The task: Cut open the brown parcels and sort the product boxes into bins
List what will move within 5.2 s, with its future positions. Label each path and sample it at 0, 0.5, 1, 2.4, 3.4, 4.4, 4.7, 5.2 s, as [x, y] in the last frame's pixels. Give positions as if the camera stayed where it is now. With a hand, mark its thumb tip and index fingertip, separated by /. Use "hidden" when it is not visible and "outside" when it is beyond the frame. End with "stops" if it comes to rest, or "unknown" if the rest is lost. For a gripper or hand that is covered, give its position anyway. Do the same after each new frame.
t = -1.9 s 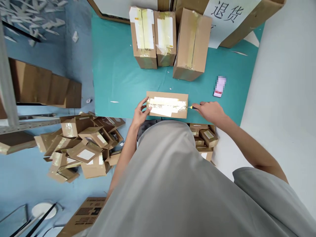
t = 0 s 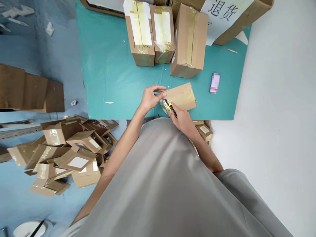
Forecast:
small brown cardboard parcel: [179, 99] [179, 99] [181, 102] [173, 99] [173, 97] [172, 97] [173, 98] [175, 101]
yellow and black utility knife: [171, 107] [167, 108] [167, 111] [197, 105] [195, 106] [196, 103] [205, 105] [202, 102]
left hand: [166, 95]/[165, 89] [166, 95]/[166, 90] [166, 97]/[167, 92] [187, 104]/[189, 99] [188, 103]/[188, 99] [188, 104]/[187, 99] [188, 103]/[188, 98] [148, 99]/[147, 97]
right hand: [171, 112]/[171, 101] [170, 114]/[170, 103] [171, 116]/[172, 108] [196, 109]/[193, 102] [194, 113]/[194, 109] [195, 109]/[192, 107] [201, 108]/[197, 106] [199, 102]/[203, 100]

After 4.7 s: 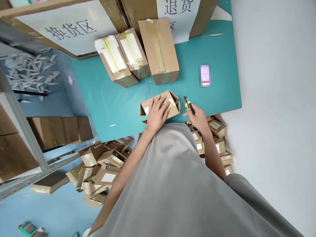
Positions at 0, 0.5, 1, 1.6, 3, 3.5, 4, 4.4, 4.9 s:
small brown cardboard parcel: [160, 107] [163, 109] [172, 104] [149, 107] [151, 110] [149, 111] [149, 111] [148, 112] [145, 111]
yellow and black utility knife: [189, 105] [194, 100] [195, 103] [196, 106] stops
left hand: [170, 109]/[171, 103] [135, 115]/[136, 113] [149, 115]/[151, 115] [128, 114]/[130, 112] [142, 128]/[126, 115] [139, 128]/[137, 118] [137, 120]/[130, 113] [148, 118]/[143, 104] [140, 114]/[143, 107]
right hand: [188, 109]/[185, 107] [190, 101]/[196, 97] [180, 100]/[185, 94] [168, 104]/[167, 105] [153, 91]/[158, 82] [159, 108]/[156, 102] [169, 111]/[170, 101] [164, 109]/[157, 104] [146, 115]/[140, 105]

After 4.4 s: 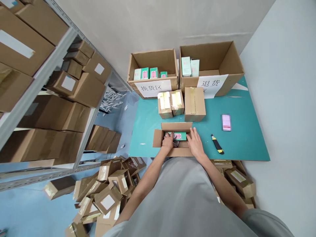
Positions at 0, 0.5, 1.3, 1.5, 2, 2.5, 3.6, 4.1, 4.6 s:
crumpled paper wad: [170, 135] [170, 137] [146, 137] [152, 135] [146, 143] stops
crumpled paper wad: hidden hidden hidden [166, 135] [153, 138] stops
crumpled paper wad: hidden hidden hidden hidden [169, 136] [148, 133] [140, 134] stops
left hand: [173, 144]/[173, 133] [170, 139]/[174, 134] [148, 139]/[150, 135] [155, 138]/[154, 134] [150, 145]/[144, 140] [151, 149]/[150, 144] [169, 136]/[172, 133] [170, 139]/[172, 133] [169, 140]/[171, 131]
right hand: [190, 140]/[185, 135] [175, 140]/[172, 132] [149, 136]/[148, 132] [165, 135]/[166, 133] [171, 137]/[169, 133] [144, 137]/[142, 128] [182, 137]/[181, 135] [184, 136]/[181, 134] [187, 135]/[183, 130]

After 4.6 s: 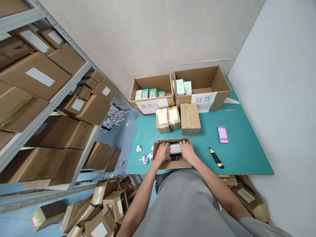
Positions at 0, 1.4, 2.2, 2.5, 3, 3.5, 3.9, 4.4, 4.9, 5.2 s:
green and pink product box: [175, 149] [167, 129] [168, 128] [167, 129] [174, 130] [170, 133] [171, 130] [167, 130] stops
left hand: [167, 154]/[170, 146] [160, 146]/[156, 141] [163, 146]/[157, 138] [156, 145]/[158, 139] [163, 147]/[160, 142] [159, 147]/[161, 141] [167, 148]/[159, 139] [157, 144]/[162, 138] [164, 147]/[158, 140] [157, 143]/[160, 139]
right hand: [185, 149]/[180, 144] [174, 115]/[174, 109] [170, 114]/[171, 108] [175, 112]/[172, 109] [175, 113]/[174, 109] [180, 116]/[174, 112] [175, 115]/[175, 112] stops

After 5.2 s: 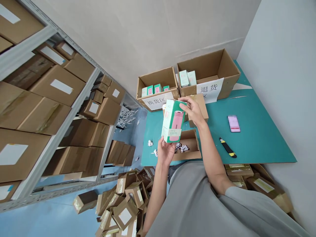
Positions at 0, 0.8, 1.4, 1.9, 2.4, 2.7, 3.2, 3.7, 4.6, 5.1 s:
green and pink product box: [173, 121] [174, 121] [173, 119] [169, 121] [173, 141] [181, 134] [184, 130] [184, 132] [163, 84] [163, 88]
left hand: [164, 134]/[167, 130] [165, 134]/[169, 131] [170, 135]/[165, 130] [167, 131]/[170, 130] [164, 123]/[169, 126] [172, 137]/[169, 129] [177, 135]/[174, 127] [170, 134]/[174, 136] [161, 90]/[161, 90] [162, 91]/[163, 92]
right hand: [179, 104]/[178, 102] [180, 105]/[178, 102] [178, 105]/[178, 101] [172, 116]/[169, 114] [179, 160]/[178, 166] [185, 143]/[189, 141] [188, 117]/[186, 123] [190, 121]/[190, 121] [162, 89]/[165, 85] [163, 91]/[165, 92]

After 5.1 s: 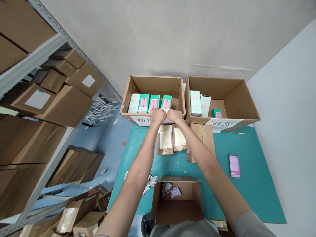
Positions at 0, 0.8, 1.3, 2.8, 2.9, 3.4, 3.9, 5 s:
small brown cardboard parcel: [178, 199] [182, 199] [183, 200] [183, 200] [182, 201] [182, 202] [182, 202] [181, 193]
crumpled paper wad: [147, 187] [147, 187] [147, 187] [168, 196] [179, 195] [188, 187] stops
crumpled paper wad: [153, 180] [153, 180] [153, 180] [153, 180] [153, 180] [153, 182] [154, 188] [171, 193]
crumpled paper wad: [126, 175] [126, 175] [137, 178] [160, 190] [174, 188] [179, 195] stops
left hand: [164, 110]/[164, 111] [143, 186]/[125, 183] [155, 193]/[141, 177] [174, 211]/[170, 200] [186, 213]/[182, 195] [153, 182]/[148, 172] [155, 190]/[155, 186] [153, 198]/[162, 191]
right hand: [166, 111]/[167, 112] [199, 185]/[199, 177] [198, 196]/[199, 183] [201, 201]/[199, 188] [202, 201]/[200, 188] [204, 204]/[203, 192] [202, 203]/[201, 190] [206, 194]/[197, 187]

